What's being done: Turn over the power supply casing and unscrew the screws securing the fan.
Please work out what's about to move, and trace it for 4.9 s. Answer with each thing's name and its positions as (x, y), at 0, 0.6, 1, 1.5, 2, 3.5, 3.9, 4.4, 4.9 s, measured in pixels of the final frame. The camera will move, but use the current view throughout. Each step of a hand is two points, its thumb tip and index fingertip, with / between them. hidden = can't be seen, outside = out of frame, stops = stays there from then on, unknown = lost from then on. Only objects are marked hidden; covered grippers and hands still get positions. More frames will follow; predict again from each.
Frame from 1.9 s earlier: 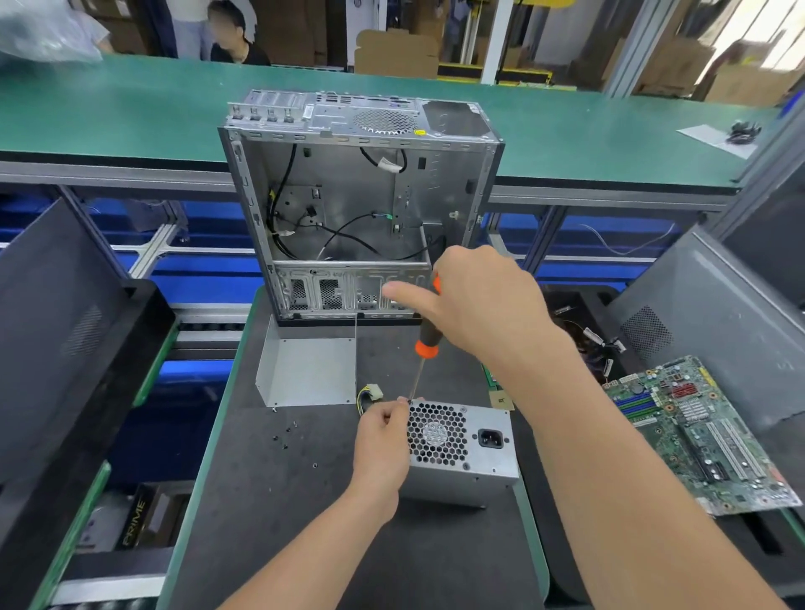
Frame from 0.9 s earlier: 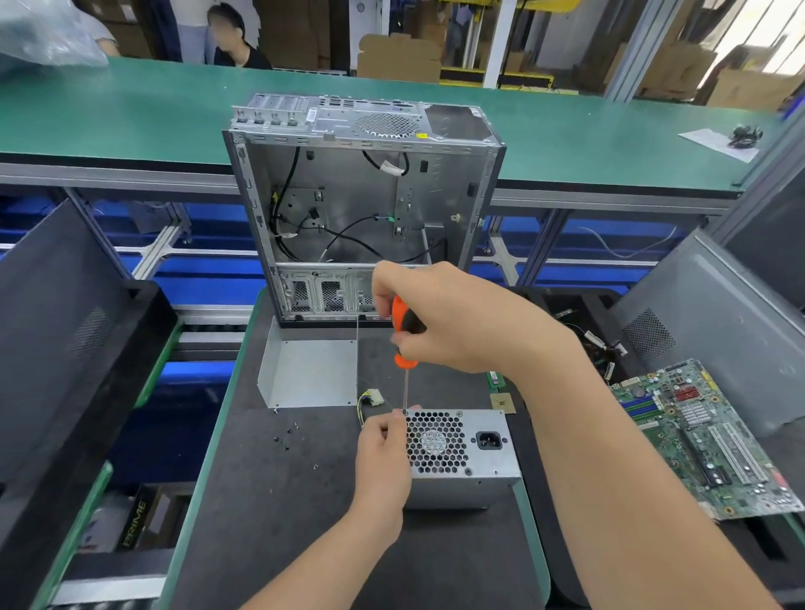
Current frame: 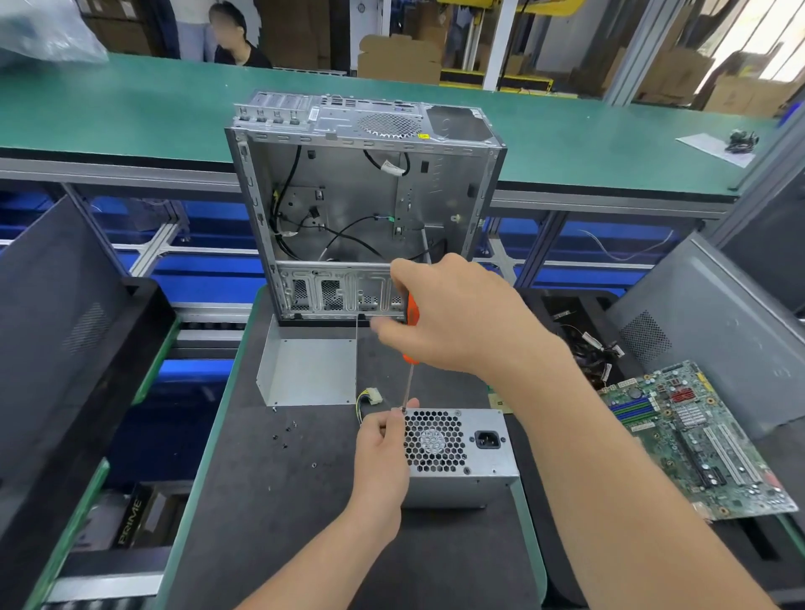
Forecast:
orange and black screwdriver: (413, 346) (414, 343) (412, 345) (409, 341) (412, 343) (371, 339) (369, 348) (449, 336) (502, 353)
small silver fan screw: hidden hidden (407, 408) (407, 408) (408, 408) hidden (318, 447) hidden hidden
left hand: (395, 411)/(410, 420) (393, 412)/(408, 418) (392, 414)/(398, 402) (398, 410)/(407, 405) (397, 408)/(407, 401) (310, 438)/(318, 431) (310, 450)/(322, 443) (391, 375)/(414, 368) (451, 403)/(448, 411)
right hand: (381, 316)/(413, 304) (384, 323)/(411, 305) (394, 323)/(399, 294) (372, 308)/(406, 291) (380, 307)/(424, 299) (365, 316)/(382, 297) (364, 325)/(380, 306) (444, 306)/(463, 291) (497, 327)/(517, 313)

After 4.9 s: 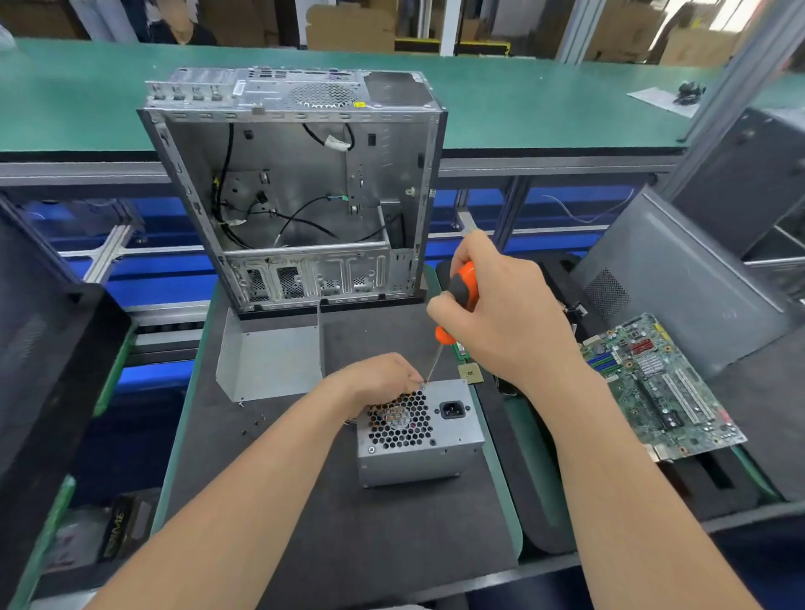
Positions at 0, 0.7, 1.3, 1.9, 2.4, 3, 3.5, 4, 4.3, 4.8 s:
orange and black screwdriver: (449, 322) (448, 326) (437, 328) (427, 323) (426, 327) (443, 324) (429, 325) stops
left hand: (414, 378)/(414, 386) (402, 382)/(403, 400) (405, 383)/(398, 385) (406, 381)/(406, 401) stops
right hand: (442, 296)/(461, 280) (442, 304)/(457, 285) (429, 321)/(426, 308) (405, 297)/(418, 282) (394, 286)/(425, 285) (404, 260)/(464, 275) (431, 317)/(410, 293) (413, 284)/(425, 283) (421, 307)/(419, 281) (424, 301)/(418, 285)

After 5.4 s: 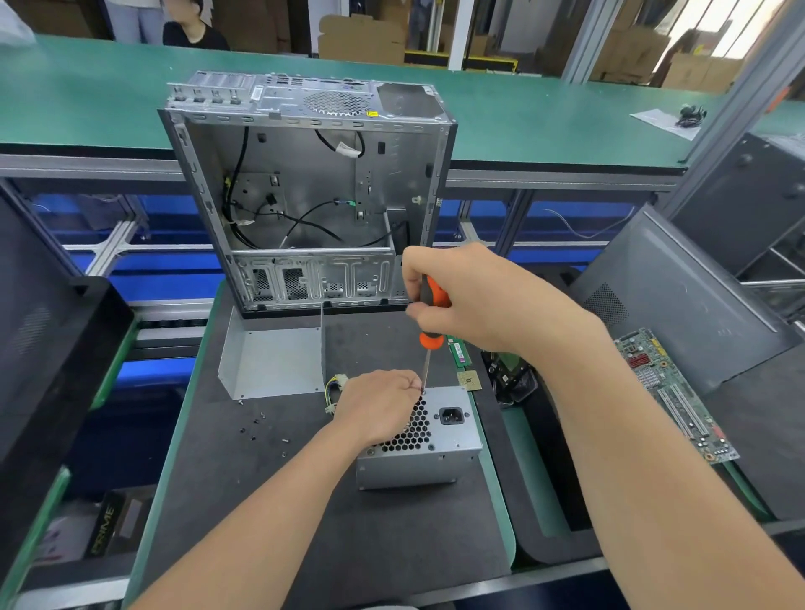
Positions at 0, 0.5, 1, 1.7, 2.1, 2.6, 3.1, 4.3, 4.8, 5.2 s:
orange and black screwdriver: (431, 331) (436, 328) (434, 329) (435, 328) (445, 322) (407, 310) (324, 340) (375, 373) (377, 380) (380, 381)
small silver fan screw: hidden hidden hidden (428, 388) (433, 386) (356, 415) (285, 441) (291, 432) stops
left hand: (406, 384)/(405, 404) (403, 386)/(403, 405) (406, 385)/(413, 399) (427, 389)/(416, 389) (432, 379)/(417, 382) (336, 359)/(337, 359) (285, 453)/(278, 443) (358, 457)/(367, 445) stops
right hand: (413, 306)/(419, 298) (410, 281)/(431, 288) (415, 296)/(441, 288) (424, 311)/(420, 286) (434, 297)/(432, 273) (403, 286)/(403, 265) (315, 320)/(311, 297) (353, 345)/(357, 322) (360, 351)/(361, 328) (365, 354)/(363, 329)

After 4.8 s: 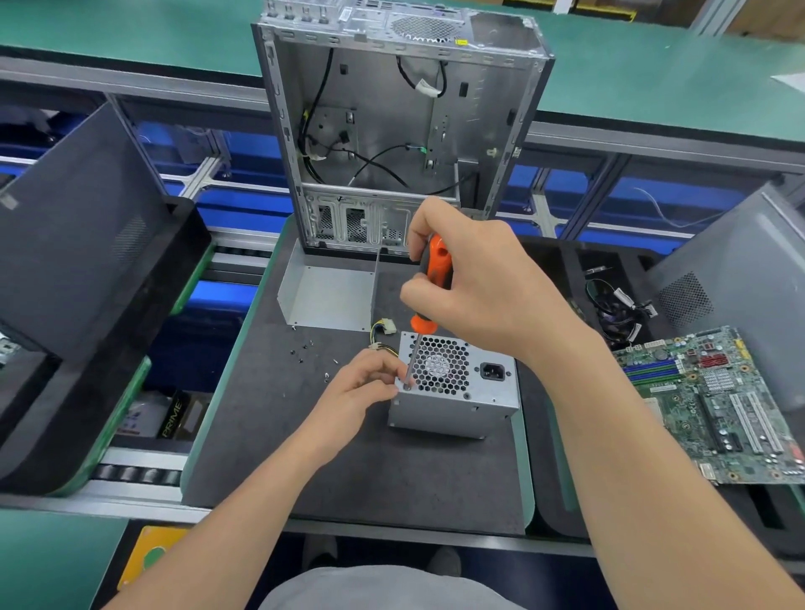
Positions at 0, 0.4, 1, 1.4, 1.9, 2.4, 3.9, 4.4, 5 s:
orange and black screwdriver: (426, 311) (429, 312) (419, 324) (411, 324) (409, 326) (417, 321) stops
left hand: (392, 393)/(407, 387) (393, 393)/(409, 384) (411, 388)/(407, 373) (402, 382)/(400, 367) (402, 380)/(402, 381) (403, 374)/(417, 361) (417, 332)/(437, 326) (419, 333)/(435, 335) (422, 337)/(439, 333)
right hand: (414, 280)/(418, 256) (418, 284)/(420, 258) (365, 276)/(419, 282) (377, 285)/(393, 285) (397, 300)/(399, 273) (393, 275)/(421, 281) (394, 275)/(414, 272) (374, 268)/(428, 263) (412, 316)/(401, 301)

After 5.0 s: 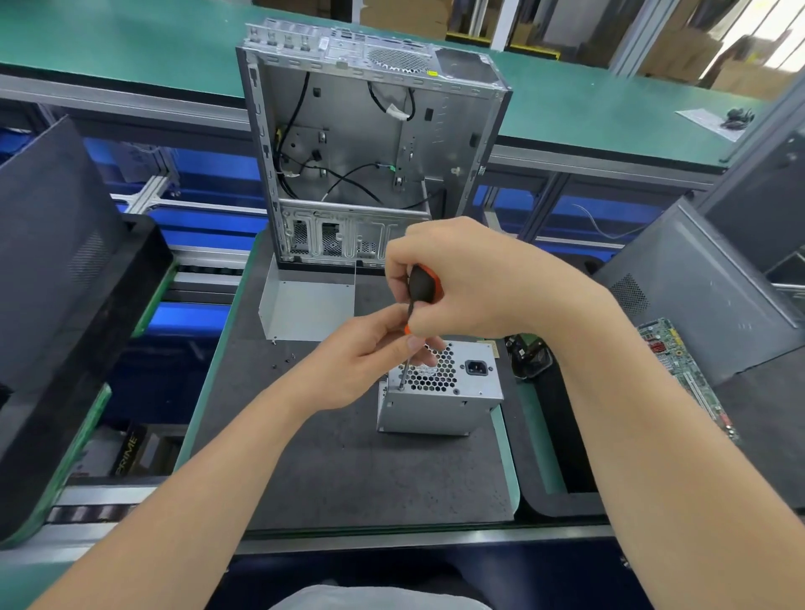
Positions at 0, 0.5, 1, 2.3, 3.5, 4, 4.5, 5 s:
orange and black screwdriver: (416, 323) (418, 320) (415, 323) (422, 330) (438, 320) (420, 318) (431, 317) (493, 331)
small silver fan screw: (400, 386) (400, 386) (400, 386) (400, 386) (412, 376) (302, 379) (309, 382) (318, 386)
left hand: (418, 335)/(432, 331) (421, 332)/(439, 325) (425, 336)/(438, 343) (391, 383)/(389, 369) (409, 366)/(402, 376) (295, 381)/(298, 381) (327, 341)/(341, 341) (415, 368)/(474, 370)
right hand: (415, 312)/(405, 299) (400, 294)/(408, 282) (385, 292)/(422, 274) (423, 315)/(412, 292) (435, 306)/(429, 284) (425, 304)/(420, 283) (434, 302)/(428, 282) (490, 317)/(489, 296)

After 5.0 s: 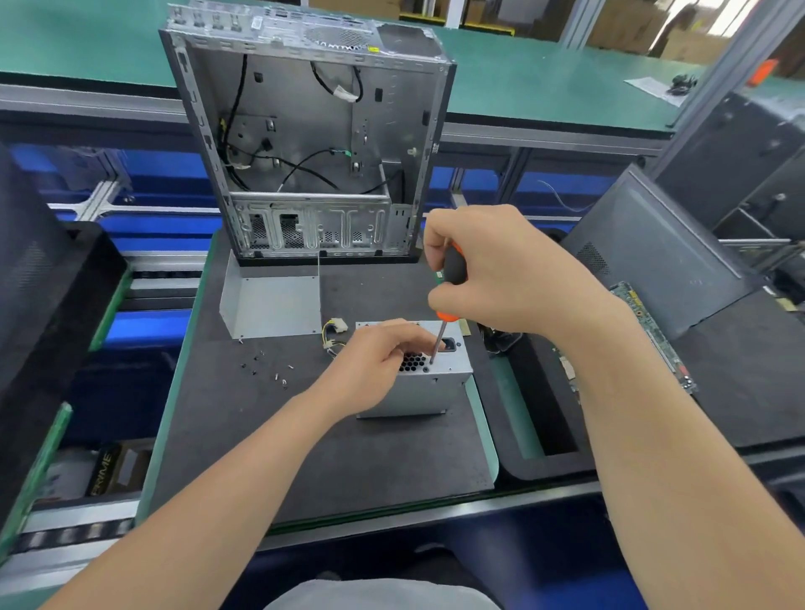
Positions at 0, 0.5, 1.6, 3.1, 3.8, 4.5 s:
left hand: (382, 351)/(440, 347) (378, 353)/(431, 351) (432, 370)/(433, 366) (451, 319)/(461, 313) stops
right hand: (445, 291)/(441, 270) (451, 294)/(447, 273) (449, 299)/(430, 277) (449, 295)/(444, 298) (443, 291)/(446, 287) (432, 279)/(449, 279)

